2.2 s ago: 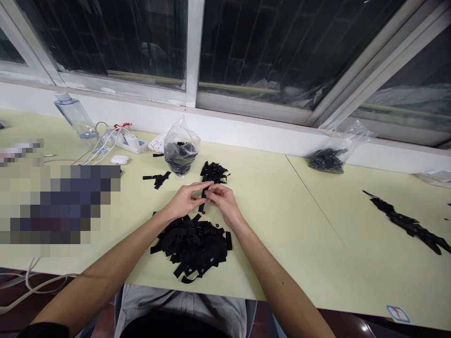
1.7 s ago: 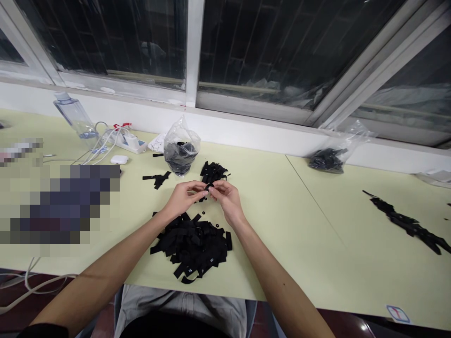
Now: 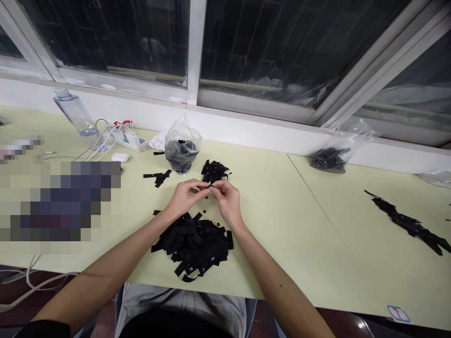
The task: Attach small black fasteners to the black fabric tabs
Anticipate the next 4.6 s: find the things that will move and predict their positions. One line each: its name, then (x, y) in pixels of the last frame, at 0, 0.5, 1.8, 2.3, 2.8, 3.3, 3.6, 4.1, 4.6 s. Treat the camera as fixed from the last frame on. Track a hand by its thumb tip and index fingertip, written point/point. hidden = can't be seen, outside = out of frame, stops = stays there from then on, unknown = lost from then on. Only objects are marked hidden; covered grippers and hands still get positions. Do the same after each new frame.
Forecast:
right hand: (211, 187)/(212, 188) (209, 188)/(209, 188) (213, 188)/(213, 190) (220, 193)/(215, 197) (216, 194)/(213, 200) (214, 197)/(210, 202) (214, 196)/(211, 202) (213, 198)/(210, 203) (220, 194)/(208, 190)

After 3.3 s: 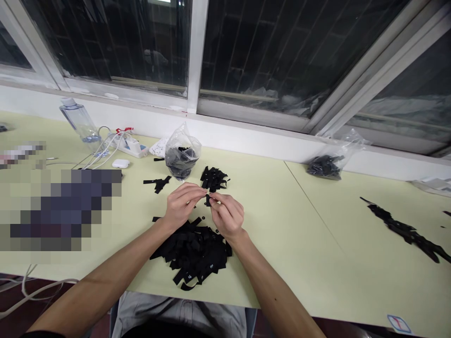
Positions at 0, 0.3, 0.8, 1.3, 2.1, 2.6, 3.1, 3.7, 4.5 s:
right hand: (212, 203)/(209, 208) (213, 202)/(210, 209) (212, 204)/(209, 209) (219, 201)/(207, 196) (212, 200)/(208, 197) (212, 196)/(208, 193) stops

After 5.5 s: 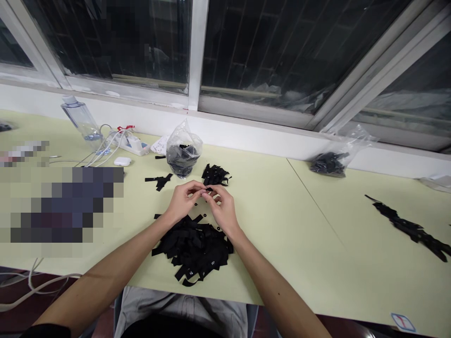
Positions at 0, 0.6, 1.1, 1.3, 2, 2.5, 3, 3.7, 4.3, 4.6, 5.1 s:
right hand: (206, 193)/(205, 190) (211, 191)/(209, 194) (211, 191)/(209, 191) (212, 191)/(210, 192) (213, 190)/(211, 191) (212, 191)/(209, 192) (207, 193)/(207, 192) (212, 191)/(209, 193) (212, 191)/(210, 193) (209, 192)/(208, 191) (214, 189)/(214, 192)

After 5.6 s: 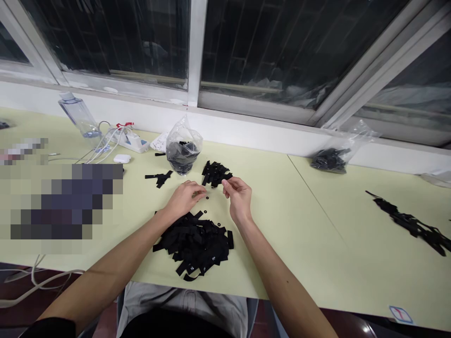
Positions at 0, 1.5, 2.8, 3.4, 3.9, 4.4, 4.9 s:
black fabric tab: (226, 191) (209, 188) (211, 188) (211, 188) (208, 182) (217, 165) hidden
small black ring fastener: (207, 197) (201, 179) (209, 185) (203, 182) (198, 180) (196, 175) (196, 177)
left hand: (206, 195)/(208, 194) (200, 181)/(202, 183) (209, 188)/(211, 187) (212, 192)/(210, 188) (199, 179)/(197, 180) stops
right hand: (224, 181)/(227, 184) (215, 185)/(215, 186) (216, 188)/(212, 188) (214, 188)/(211, 190) (213, 182)/(214, 184) (216, 156)/(217, 160) (199, 217)/(198, 214)

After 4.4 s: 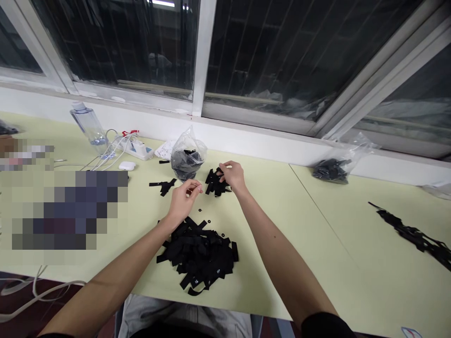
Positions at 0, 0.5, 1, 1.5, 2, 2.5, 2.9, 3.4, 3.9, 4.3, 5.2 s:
black fabric tab: (202, 224) (203, 224) (214, 209) (214, 198) (210, 200) (211, 203) (212, 207) (212, 207) (210, 206) (209, 204) (205, 201)
small black ring fastener: (201, 185) (200, 186) (206, 193) (211, 197) (213, 194) (215, 196) (215, 198) (212, 198) (212, 198) (212, 198) hidden
left hand: (202, 187)/(201, 188) (201, 189)/(201, 190) (207, 195)/(208, 200) (212, 202)/(211, 197) (210, 199)/(213, 195) (214, 204)/(220, 196) (213, 201)/(219, 197) (211, 201)/(213, 198) (210, 201)/(213, 200) stops
right hand: (220, 165)/(221, 169) (203, 227)/(202, 224) (214, 204)/(214, 207) (221, 198)/(219, 200) (218, 197)/(218, 199) (218, 197)/(214, 195) (218, 199)/(217, 200) (217, 198)/(213, 201) (217, 202)/(211, 201) stops

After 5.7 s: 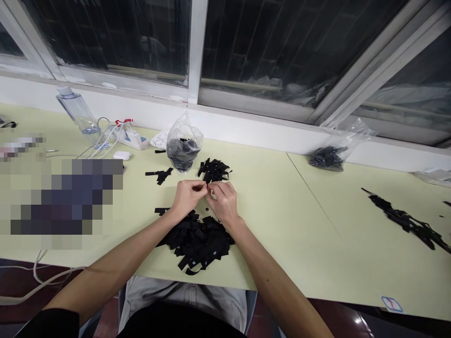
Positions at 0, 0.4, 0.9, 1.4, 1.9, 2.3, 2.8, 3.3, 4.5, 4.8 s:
left hand: (206, 188)/(207, 194) (207, 187)/(208, 192) (205, 184)/(208, 184) (207, 196)/(207, 198) (207, 195)/(208, 197) (207, 196)/(209, 194) (208, 185)/(213, 185) (208, 188)/(212, 184) (209, 194)/(214, 179) (210, 194)/(214, 178)
right hand: (210, 190)/(206, 190) (211, 188)/(208, 192) (219, 191)/(216, 193) (214, 198)/(212, 199) (209, 197)/(206, 198) (208, 197)/(206, 200) (204, 195)/(203, 192) (216, 185)/(214, 184) (212, 199)/(211, 201) (212, 192)/(212, 192)

